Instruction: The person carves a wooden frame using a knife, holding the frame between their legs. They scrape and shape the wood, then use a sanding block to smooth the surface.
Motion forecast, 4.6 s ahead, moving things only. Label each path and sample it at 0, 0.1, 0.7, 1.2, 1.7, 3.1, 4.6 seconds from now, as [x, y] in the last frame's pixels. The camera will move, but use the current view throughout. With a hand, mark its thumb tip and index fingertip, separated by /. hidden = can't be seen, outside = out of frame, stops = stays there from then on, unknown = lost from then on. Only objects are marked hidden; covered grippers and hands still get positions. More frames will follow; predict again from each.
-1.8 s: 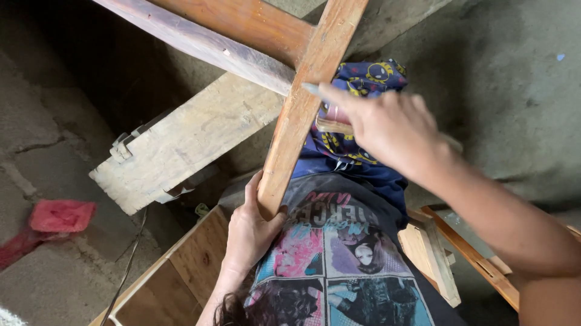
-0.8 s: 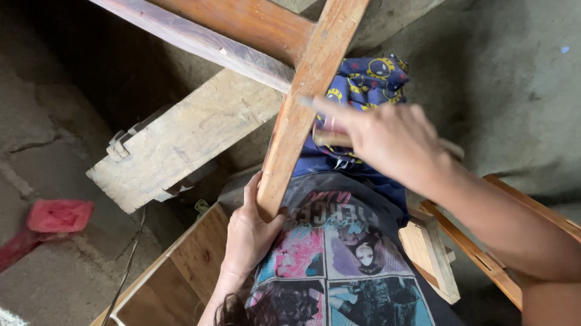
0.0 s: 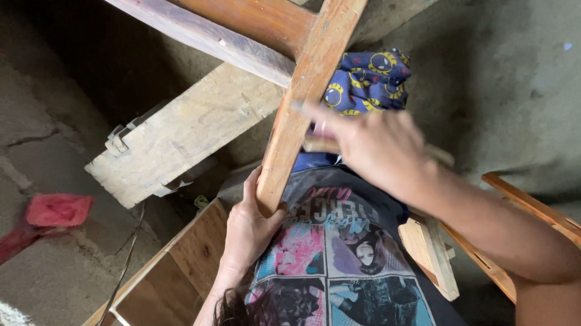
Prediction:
knife with wooden handle: [316, 114] [310, 120] [312, 110] [313, 131] [328, 110] [332, 111] [313, 111]
folded reddish sandpaper: [321, 139] [319, 142] [320, 133] [323, 154] [335, 135] [337, 136] [321, 134]
right hand: [314, 138]/[300, 98] [321, 140]/[300, 103] [338, 127]/[302, 95] [352, 143]/[310, 119] [366, 122]/[327, 95] [330, 137]/[322, 92] [339, 123]/[309, 97]

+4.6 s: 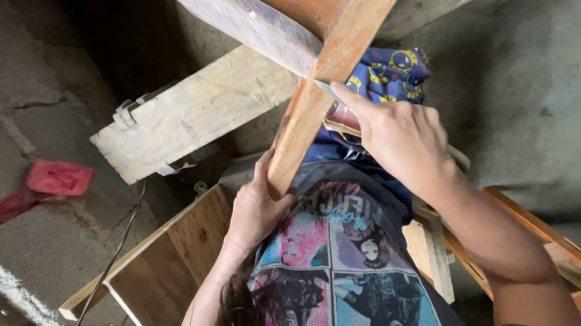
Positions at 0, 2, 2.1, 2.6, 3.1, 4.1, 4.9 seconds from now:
small wooden chair frame: [332, 63] [332, 55] [332, 55] [332, 55] [332, 55] [329, 75] [340, 74]
knife with wooden handle: [338, 94] [489, 98] [461, 102] [305, 198] [326, 225] [315, 165] [312, 166]
folded reddish sandpaper: [343, 120] [471, 124] [447, 130] [300, 202] [323, 232] [323, 166] [323, 170]
right hand: [363, 109]/[335, 80] [485, 117]/[458, 109] [452, 123]/[432, 118] [308, 202]/[295, 185] [334, 226]/[305, 204] [319, 178]/[334, 173] [318, 183]/[333, 173]

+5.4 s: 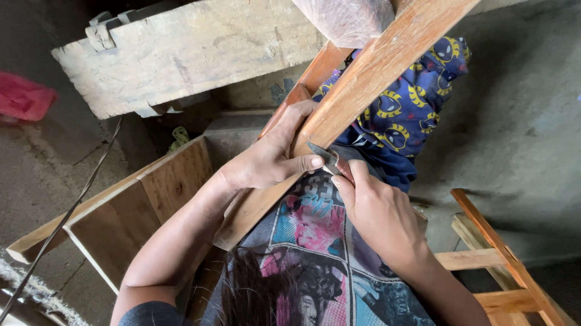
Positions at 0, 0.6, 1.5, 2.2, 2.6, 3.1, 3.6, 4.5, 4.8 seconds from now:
knife with wooden handle: [330, 161] [335, 156] [336, 157] [338, 153] [335, 156] [339, 147] [335, 156] [334, 160] [337, 157]
folded reddish sandpaper: [342, 169] [346, 164] [347, 166] [349, 162] [345, 165] [349, 157] [344, 166] stops
left hand: [323, 145]/[323, 100] [331, 155]/[327, 105] [334, 153]/[329, 102] [335, 142]/[327, 102] [332, 138]/[321, 100] [335, 147]/[324, 108] [332, 152]/[326, 104] [328, 157]/[330, 104] [332, 151]/[328, 102]
right hand: [338, 181]/[351, 172] [339, 174]/[352, 167] [340, 175]/[351, 168] [341, 170]/[352, 165] [339, 176]/[351, 169] [340, 167]/[350, 161] [336, 176]/[348, 169] [335, 179]/[347, 171] [338, 175]/[350, 168]

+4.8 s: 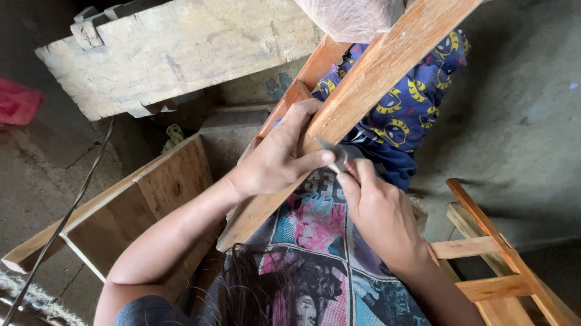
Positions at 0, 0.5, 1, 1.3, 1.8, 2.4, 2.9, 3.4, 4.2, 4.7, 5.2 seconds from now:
small wooden chair frame: [392, 53] [390, 53] [390, 55] [390, 56] [388, 56] [386, 60] [378, 66] [378, 61] [369, 69] [335, 117] [293, 156]
knife with wooden handle: [340, 158] [337, 160] [340, 158] [339, 158] [338, 158] [341, 144] [438, 84] [339, 147] [337, 161] [331, 177] [301, 194]
folded reddish sandpaper: [350, 168] [348, 170] [350, 169] [350, 169] [347, 168] [352, 157] [422, 105] [334, 171] [335, 183] [324, 195] [297, 212]
left hand: [337, 154]/[331, 104] [338, 159]/[334, 107] [339, 156]/[333, 106] [337, 156]/[332, 109] [335, 157]/[331, 107] [341, 155]/[328, 102] [298, 220]/[276, 158] [255, 232]/[236, 199] [253, 228]/[237, 200] [260, 234]/[242, 203] [185, 233]/[215, 218]
right hand: [342, 176]/[353, 168] [341, 181]/[352, 173] [342, 177]/[353, 169] [343, 178]/[353, 171] [341, 178]/[351, 170] [343, 166]/[353, 159] [440, 102]/[443, 107] [349, 154]/[368, 157] [342, 165]/[357, 174] [329, 190]/[338, 175] [296, 215]/[308, 200]

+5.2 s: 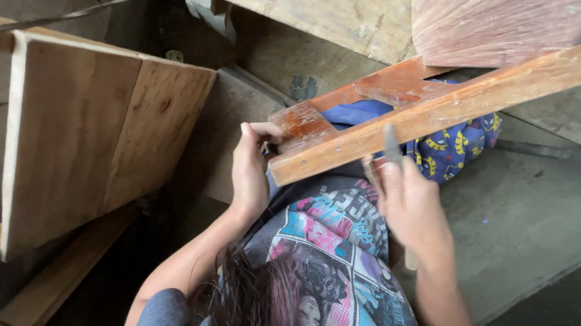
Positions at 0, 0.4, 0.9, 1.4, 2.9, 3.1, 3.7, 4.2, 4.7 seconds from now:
small wooden chair frame: [463, 98] [444, 107] [448, 109] [447, 112] [466, 104] [480, 89] [538, 52] [507, 34] [498, 56]
knife with wooden handle: [394, 156] [330, 187] [325, 193] [320, 193] [373, 160] [457, 153] [513, 195] [510, 195] [532, 199]
folded reddish sandpaper: [374, 174] [317, 207] [312, 212] [308, 212] [354, 181] [435, 168] [495, 199] [492, 200] [504, 208]
left hand: [245, 126]/[282, 134] [240, 147]/[285, 157] [238, 175]/[303, 130] [244, 188]/[307, 138] [262, 181]/[294, 143] [322, 156]/[336, 133] [513, 88]/[469, 79] [495, 93]/[507, 36] [510, 77]/[545, 55]
right hand: [383, 172]/[385, 170] [332, 196]/[332, 173] [326, 203]/[335, 206] [320, 205]/[328, 210] [366, 182]/[373, 192] [455, 161]/[443, 180] [510, 197]/[483, 214] [506, 203]/[492, 198] [522, 199]/[508, 213]

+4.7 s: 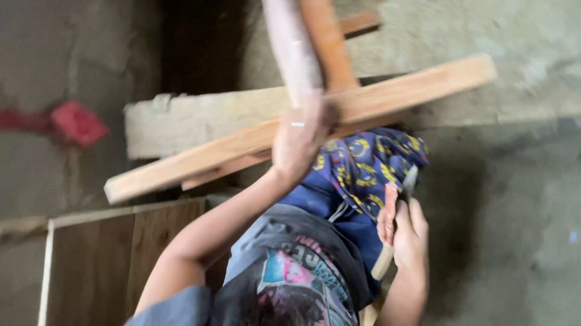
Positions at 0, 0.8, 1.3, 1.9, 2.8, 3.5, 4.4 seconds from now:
small wooden chair frame: [318, 113] [325, 114] [325, 114] [319, 96] [326, 97] [323, 92] [324, 100]
knife with wooden handle: [405, 195] [455, 246] [406, 172] [482, 88] [476, 101] [450, 116] [494, 102]
folded reddish sandpaper: [389, 213] [479, 233] [396, 160] [444, 50] [446, 61] [449, 58] [446, 50]
left hand: [316, 124]/[324, 104] [536, 161]/[533, 143] [402, 168]/[416, 164] [449, 61]/[420, 62] [449, 67]/[426, 74] [459, 69]/[445, 62] [454, 62]/[437, 66]
right hand: [399, 199]/[393, 215] [475, 228]/[476, 225] [430, 187]/[420, 185] [480, 95]/[470, 96] [470, 104]/[454, 117] [458, 111]/[454, 129] [492, 105]/[490, 114]

